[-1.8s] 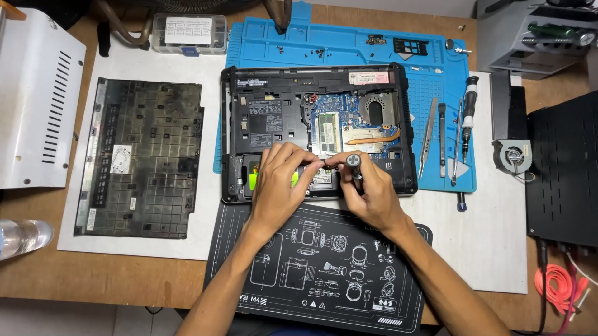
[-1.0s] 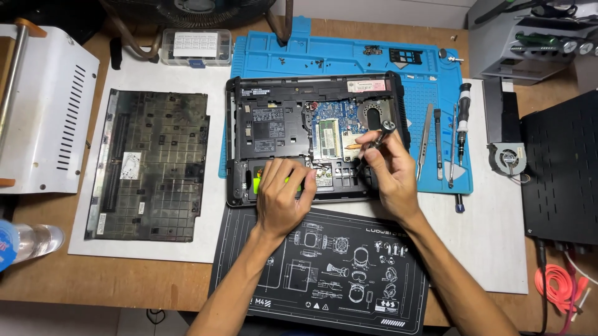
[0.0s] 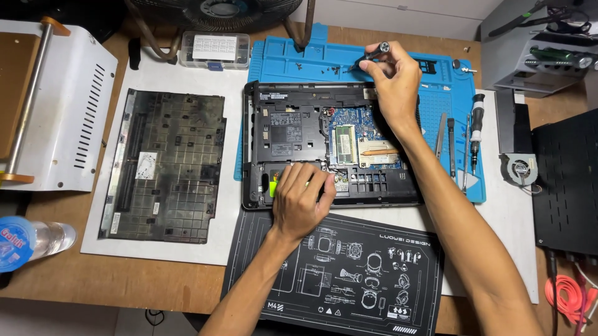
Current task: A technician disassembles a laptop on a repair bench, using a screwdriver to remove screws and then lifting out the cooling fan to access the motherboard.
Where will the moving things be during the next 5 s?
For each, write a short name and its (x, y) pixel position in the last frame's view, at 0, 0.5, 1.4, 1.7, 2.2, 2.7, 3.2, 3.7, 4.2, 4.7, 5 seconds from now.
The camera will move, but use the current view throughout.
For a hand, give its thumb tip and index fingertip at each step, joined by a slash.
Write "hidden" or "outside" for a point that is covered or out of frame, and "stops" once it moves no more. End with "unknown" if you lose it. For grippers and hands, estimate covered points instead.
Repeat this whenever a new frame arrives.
black and silver precision screwdriver: (373, 55) (393, 74) (379, 160) (381, 169) (373, 179) (362, 193) (381, 182) (374, 175) (363, 172) (366, 176) (362, 173)
left hand: (331, 176)/(327, 181) (329, 175)/(326, 180) (340, 182)/(342, 176) (333, 177)/(334, 176) (331, 178)/(332, 176) (331, 178)/(331, 175) (335, 187)/(335, 186) stops
right hand: (362, 62)/(367, 52) (382, 82)/(389, 67) (379, 156)/(383, 147) (376, 172)/(386, 163) (364, 180)/(375, 174) (347, 191)/(354, 184) (373, 188)/(406, 189) (368, 181)/(389, 173) (361, 179)/(376, 168) (353, 184)/(383, 172) (360, 178)/(372, 171)

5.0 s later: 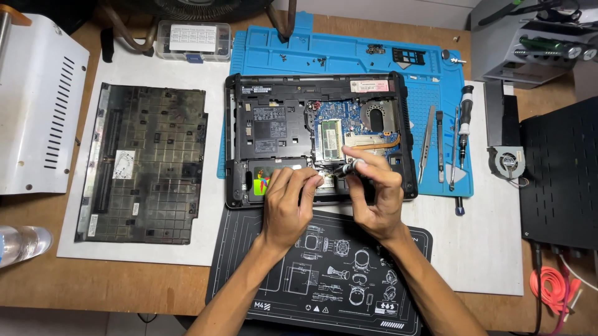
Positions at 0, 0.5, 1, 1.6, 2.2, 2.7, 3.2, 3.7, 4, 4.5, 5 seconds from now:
black and silver precision screwdriver: (347, 169) (347, 170) (350, 170) (354, 175) (363, 167) (380, 165) (377, 164) (348, 168) (333, 168) (331, 173) (330, 160)
left hand: (318, 176)/(318, 179) (322, 134)/(322, 132) (327, 147)/(327, 138) (333, 155)/(333, 147) (334, 158)/(335, 153) (336, 162)/(336, 158) (335, 163)/(335, 160) (322, 138)/(333, 135) (314, 133)/(332, 134) stops
right hand: (345, 173)/(357, 166) (340, 176)/(358, 165) (337, 178)/(362, 166) (338, 179)/(367, 173) (351, 171)/(384, 150) (367, 165)/(388, 159) (367, 165)/(387, 160) (340, 178)/(370, 163) (329, 179)/(346, 166) (324, 182)/(345, 172) (325, 172)/(337, 156)

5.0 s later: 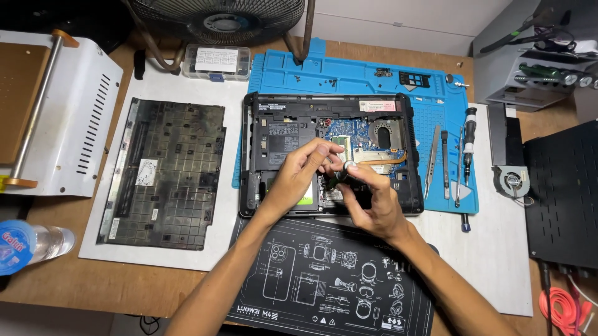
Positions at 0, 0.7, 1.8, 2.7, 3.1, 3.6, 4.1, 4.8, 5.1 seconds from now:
black and silver precision screwdriver: (341, 174) (341, 186) (482, 178) (526, 174) (546, 173) (472, 113) (460, 102) (494, 97) (485, 102)
silver laptop cooling fan: (512, 180) (512, 180) (512, 180) (509, 180) (509, 170) (422, 124) (394, 103) (389, 126) (392, 131)
left hand: (326, 147)/(343, 152) (326, 147)/(343, 150) (407, 171)/(407, 173) (489, 167)/(487, 167) (428, 102)/(432, 101) (426, 132)/(422, 124) (393, 100)/(392, 80) (386, 122)/(389, 111) (389, 125)/(395, 114)
right hand: (336, 185)/(348, 171) (331, 192)/(351, 180) (480, 185)/(459, 187) (489, 184)/(515, 192) (490, 172)/(532, 182) (421, 137)/(461, 127) (428, 114)/(450, 110) (458, 106)/(483, 111) (450, 109)/(476, 112)

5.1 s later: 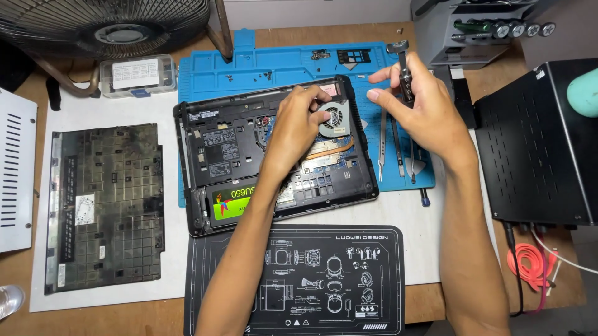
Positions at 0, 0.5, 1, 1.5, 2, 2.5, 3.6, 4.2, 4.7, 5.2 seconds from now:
black and silver precision screwdriver: (406, 78) (398, 78) (398, 78) (406, 75) (404, 77) (390, 82) (364, 91) (363, 91) (357, 98) (346, 97)
silver laptop cooling fan: (334, 119) (332, 119) (334, 120) (284, 82) (330, 115) stops
left hand: (327, 114)/(330, 102) (322, 116)/(328, 99) (332, 122)/(326, 106) (271, 80)/(266, 69) (327, 110)/(325, 101) (323, 111)/(325, 104) (323, 111)/(327, 104) (323, 113)/(326, 105) (321, 114)/(324, 109) (325, 136)/(324, 113)
right hand: (372, 91)/(399, 90) (367, 95)/(393, 92) (367, 94)/(392, 92) (374, 91)/(397, 89) (371, 93)/(396, 91) (361, 99)/(382, 97) (349, 106)/(357, 101) (347, 107)/(358, 103) (342, 119)/(353, 111) (340, 139)/(348, 116)

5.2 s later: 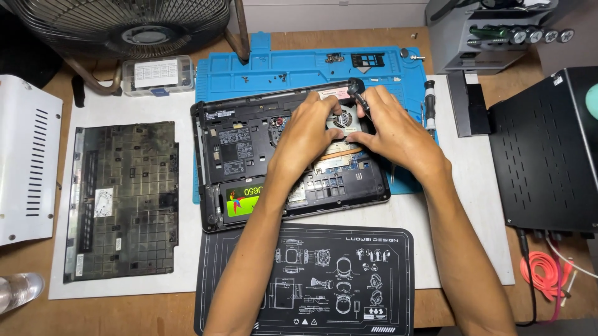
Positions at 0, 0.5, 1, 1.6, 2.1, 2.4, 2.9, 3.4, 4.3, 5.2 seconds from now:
black and silver precision screwdriver: (361, 99) (368, 87) (364, 89) (364, 91) (363, 91) (366, 91) (366, 96) (361, 101) (339, 70) (338, 79)
left hand: (338, 137)/(338, 115) (315, 108)/(315, 101) (318, 138)/(320, 134) (320, 131)/(318, 138) (324, 132)/(320, 137) (318, 134)/(321, 140) (318, 133)/(322, 140) (270, 100)/(275, 94) (292, 103)/(291, 99) (300, 105)/(305, 100)
right hand: (353, 140)/(362, 117) (369, 90)/(376, 111) (363, 96)/(370, 117) (364, 97)/(370, 117) (364, 97)/(369, 117) (365, 97)/(371, 117) (366, 99)/(365, 106) (357, 100)/(354, 97) (334, 70)/(334, 65) (337, 83)/(336, 74)

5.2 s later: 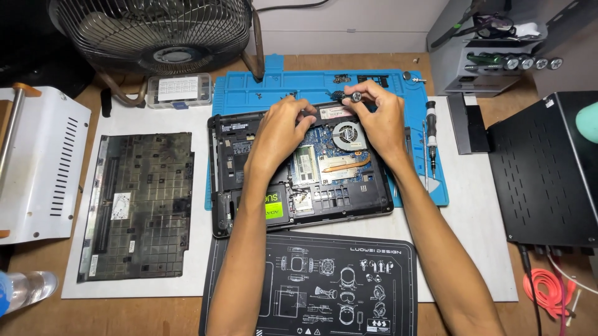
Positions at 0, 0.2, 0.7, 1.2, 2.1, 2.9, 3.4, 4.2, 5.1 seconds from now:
black and silver precision screwdriver: (345, 97) (352, 91) (359, 92) (359, 94) (359, 95) (360, 96) (359, 94) (371, 89) (367, 91)
left hand: (310, 120)/(314, 116) (309, 118)/(315, 114) (319, 115)/(319, 97) (325, 116)/(323, 110) (327, 114)/(330, 110) (332, 110)/(331, 105) (330, 105)/(330, 102) (327, 101)/(330, 97) (326, 103)/(331, 106)
right hand: (344, 101)/(344, 93) (354, 91)/(355, 82) (373, 84)/(374, 80) (373, 85)/(374, 81) (373, 86)/(373, 82) (375, 88)/(377, 85) (372, 88)/(375, 86) (388, 83)/(389, 82) (382, 84)/(385, 81)

